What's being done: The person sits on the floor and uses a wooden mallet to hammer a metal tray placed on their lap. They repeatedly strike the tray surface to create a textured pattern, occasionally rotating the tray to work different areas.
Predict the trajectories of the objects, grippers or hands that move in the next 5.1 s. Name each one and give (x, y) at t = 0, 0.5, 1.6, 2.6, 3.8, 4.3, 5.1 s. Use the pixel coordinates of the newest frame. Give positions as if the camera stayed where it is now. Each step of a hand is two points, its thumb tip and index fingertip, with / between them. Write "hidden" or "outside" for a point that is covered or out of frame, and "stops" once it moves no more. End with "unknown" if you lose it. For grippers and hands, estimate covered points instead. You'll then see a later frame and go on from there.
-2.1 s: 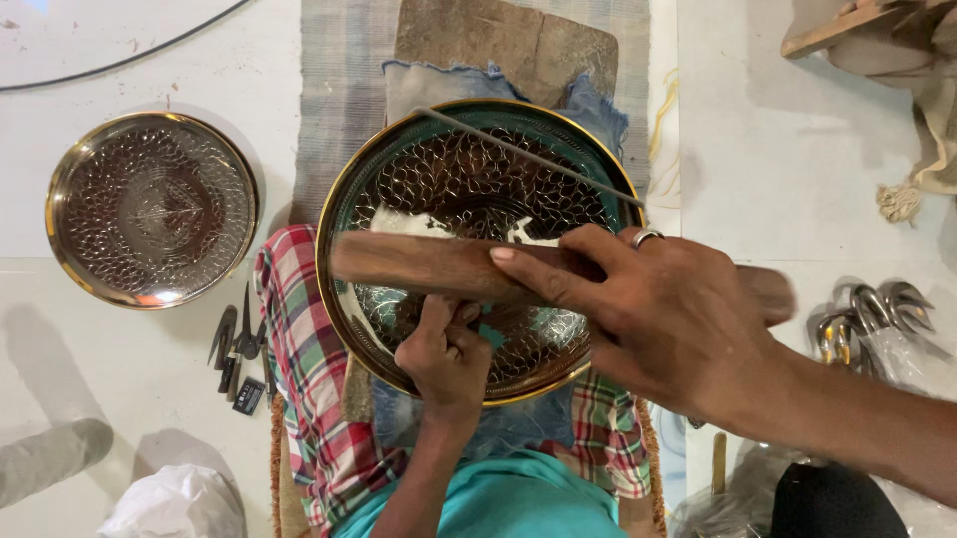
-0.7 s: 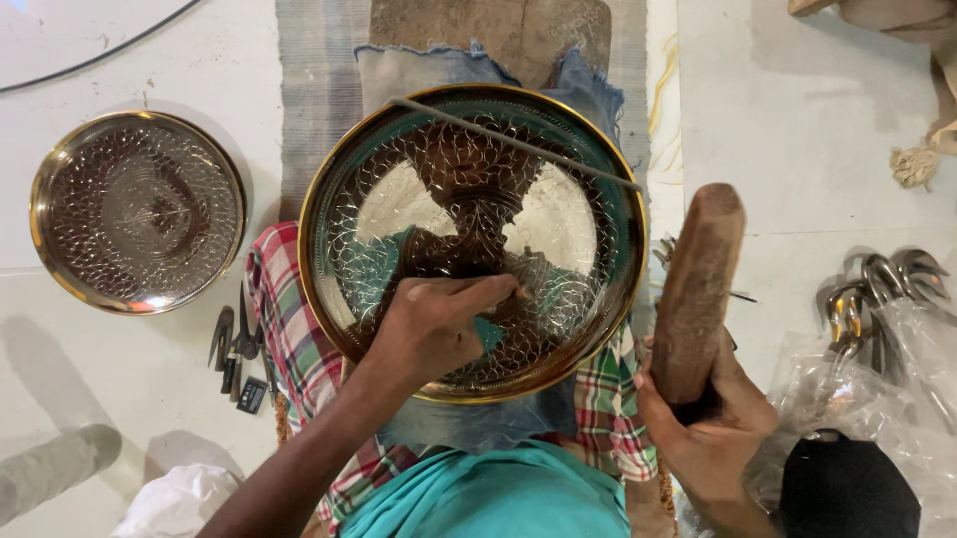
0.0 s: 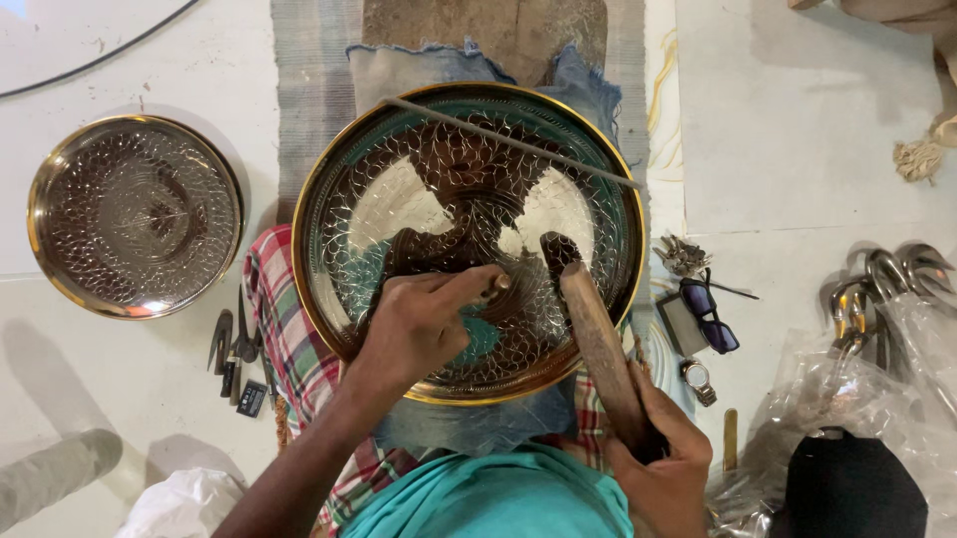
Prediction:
wooden mallet: (610, 366) (616, 338) (549, 279) (699, 308) (626, 363) (693, 285) (701, 292)
small metal punch: (501, 282) (507, 288) (454, 319) (403, 278) (490, 258) (371, 323) (216, 259)
left hand: (453, 313)/(492, 269) (457, 310)/(506, 280) (433, 320)/(437, 298) (420, 286)/(399, 262) (500, 259)/(516, 244) (389, 317)/(387, 316) (252, 249)/(237, 239)
right hand: (607, 434)/(633, 364) (627, 407)/(654, 343) (629, 335)/(518, 267) (643, 358)/(663, 327) (602, 415)/(620, 370) (629, 323)/(642, 304) (617, 315)/(645, 300)

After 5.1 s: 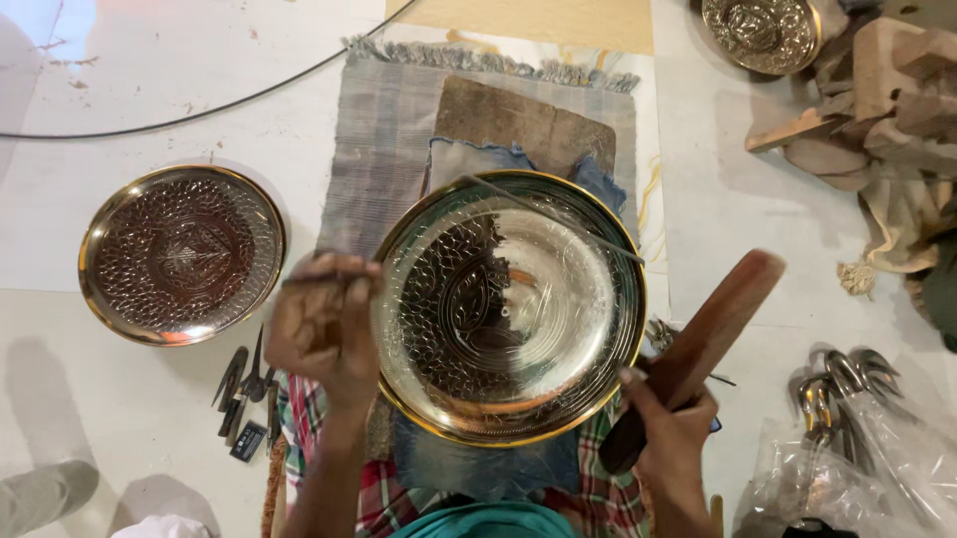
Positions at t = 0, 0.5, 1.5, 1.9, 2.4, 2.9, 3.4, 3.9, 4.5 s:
wooden mallet: (694, 359) (662, 375) (542, 332) (580, 300) (548, 295) (579, 312) (582, 303) (592, 313) (599, 409)
small metal punch: (329, 276) (341, 247) (439, 312) (441, 330) (467, 300) (461, 304) (442, 334) (490, 311) (506, 321)
left hand: (357, 273)/(349, 263) (359, 250)/(354, 234) (428, 342)/(427, 297) (428, 336)/(425, 291) (439, 328)/(463, 286) (445, 331)/(457, 294) (432, 340)/(430, 300) (450, 325)/(485, 298) (454, 334)/(510, 311)
right hand: (622, 374)/(645, 364) (597, 401)/(618, 390) (592, 391)/(555, 305) (608, 341)/(503, 274) (608, 364)/(579, 282) (631, 372)/(573, 281) (610, 338)/(511, 285) (617, 386)/(620, 300) (586, 461)/(621, 403)

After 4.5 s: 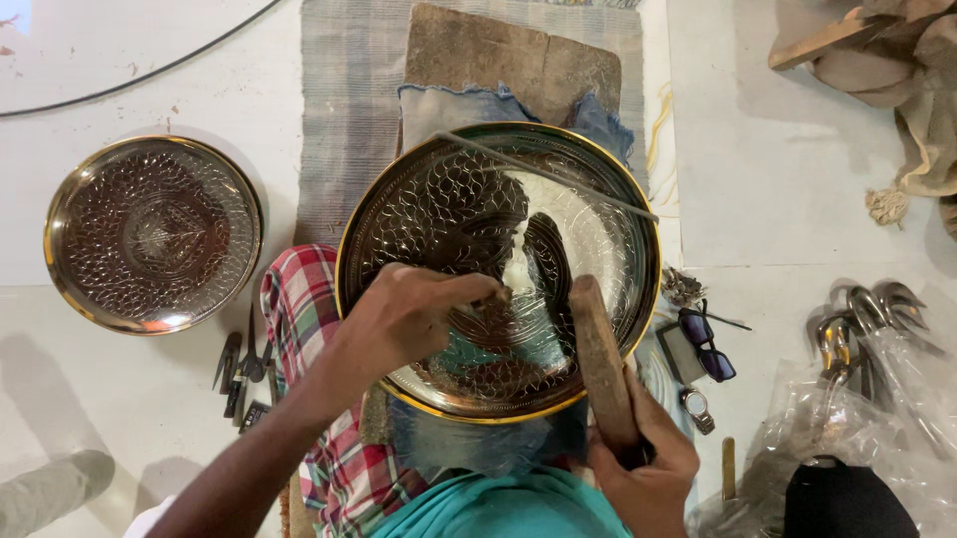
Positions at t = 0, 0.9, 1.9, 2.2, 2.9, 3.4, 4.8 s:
wooden mallet: (607, 377) (599, 284) (583, 293) (579, 281) (573, 295) (618, 298) (585, 304)
small metal punch: (501, 294) (448, 329) (447, 319) (466, 293) (452, 302) (449, 324) (447, 319)
left hand: (444, 311)/(504, 284) (433, 324)/(419, 290) (440, 329)/(432, 290) (442, 316)/(462, 283) (435, 323)/(437, 288) (437, 318)/(435, 286) (436, 321)/(427, 293)
right hand: (595, 430)/(631, 370) (609, 336)/(480, 263) (632, 334)/(520, 257) (639, 362)/(617, 264) (624, 375)/(607, 285) (636, 326)/(530, 279) (635, 359)/(534, 258)

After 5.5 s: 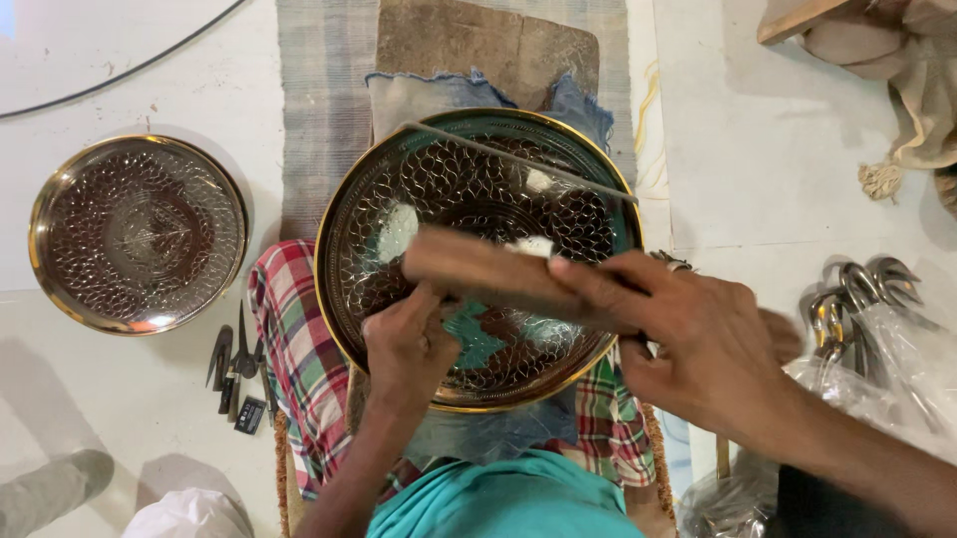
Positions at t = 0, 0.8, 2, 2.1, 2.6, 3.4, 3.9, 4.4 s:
wooden mallet: (583, 293) (596, 385) (550, 297) (569, 284) (600, 282) (580, 300) (592, 285) (616, 296)
small metal punch: (447, 303) (503, 306) (430, 339) (443, 323) (445, 323) (456, 294) (448, 320) (493, 296)
left hand: (433, 318)/(446, 289) (446, 309)/(505, 297) (440, 334)/(428, 300) (436, 332)/(428, 300) (434, 322)/(435, 292) (437, 320)/(453, 286) (431, 315)/(438, 286) (452, 319)/(485, 289)
right hand: (624, 346)/(569, 249) (590, 436)/(628, 383) (594, 350)/(452, 275) (596, 331)/(473, 252) (626, 334)/(511, 262) (636, 363)/(585, 267) (622, 318)/(514, 263) (632, 349)/(658, 281)

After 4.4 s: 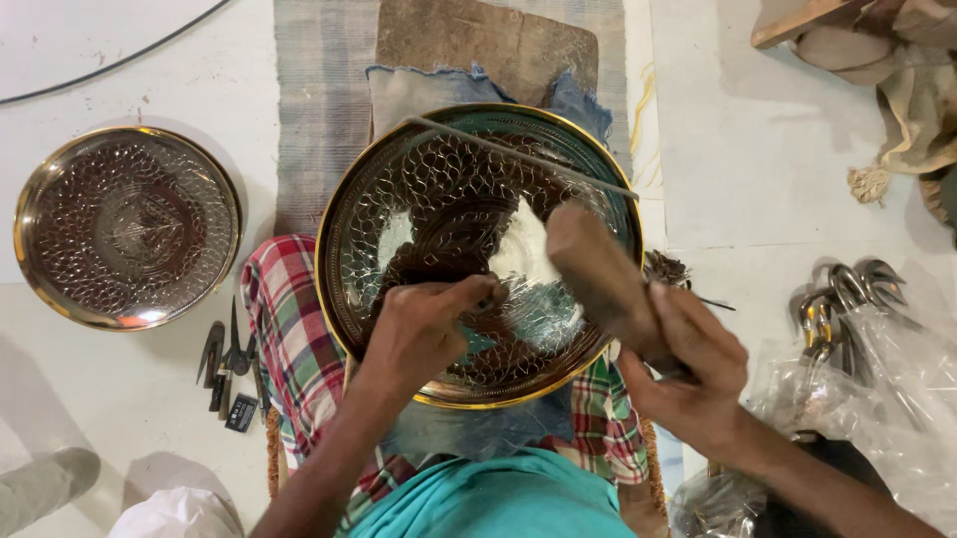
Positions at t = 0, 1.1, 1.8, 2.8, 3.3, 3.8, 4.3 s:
wooden mallet: (616, 291) (543, 282) (601, 386) (651, 363) (703, 253) (680, 276) (644, 348)
large gold-rimmed metal tray: (480, 256) (480, 256) (480, 256) (480, 256) (484, 274) stops
small metal punch: (492, 291) (452, 313) (523, 310) (386, 502) (238, 384) hidden hidden
small metal chisel: hidden hidden hidden hidden hidden (230, 340) (433, 215)
left hand: (450, 314)/(485, 284) (443, 324)/(450, 294) (483, 320)/(540, 305) outside (269, 385)/(251, 371) (272, 331)/(254, 319) (418, 224)/(435, 197)
right hand: (630, 345)/(659, 276) (613, 334)/(556, 249) (618, 449)/(636, 385) (607, 386)/(625, 362) (642, 272)/(659, 246) (627, 297)/(642, 272) (594, 369)/(609, 354)

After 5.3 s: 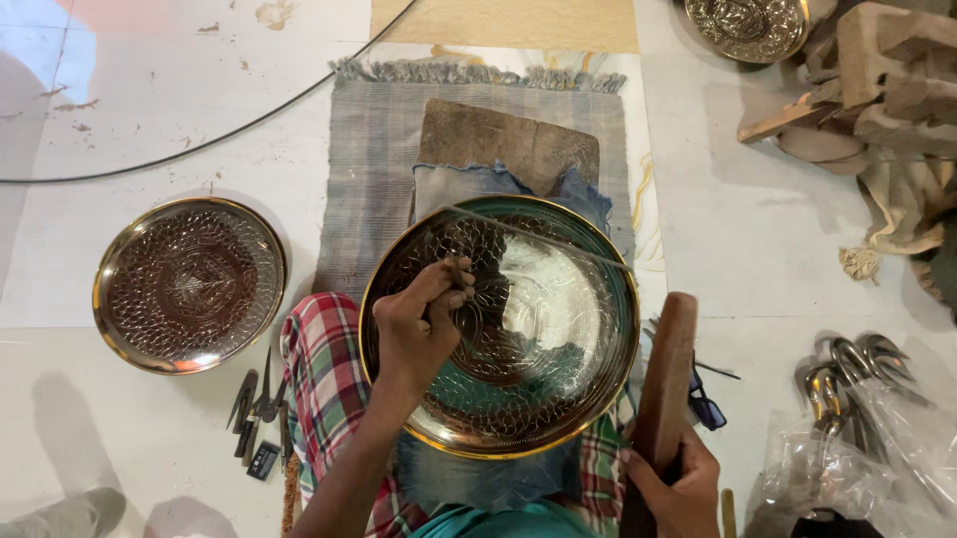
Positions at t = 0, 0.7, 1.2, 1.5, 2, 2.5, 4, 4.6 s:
wooden mallet: (659, 411) (576, 309) (590, 311) (596, 262) (577, 284) (571, 314) (559, 302) (576, 245)
small metal chisel: (458, 275) (477, 273) (469, 289) (482, 273) (479, 276) (480, 288) (467, 274) (472, 276)
left hand: (444, 285)/(462, 260) (441, 287)/(470, 258) (443, 282)/(473, 256) (441, 294)/(474, 258) (440, 292)/(473, 265) (442, 296)/(480, 272) (439, 293)/(465, 259) (441, 293)/(468, 260)
right hand: (623, 453)/(637, 421) (605, 386)/(605, 303) (633, 359)/(592, 287) (625, 338)/(631, 244) (623, 355)/(611, 261) (634, 388)/(621, 306) (605, 371)/(593, 292) (629, 327)/(615, 219)

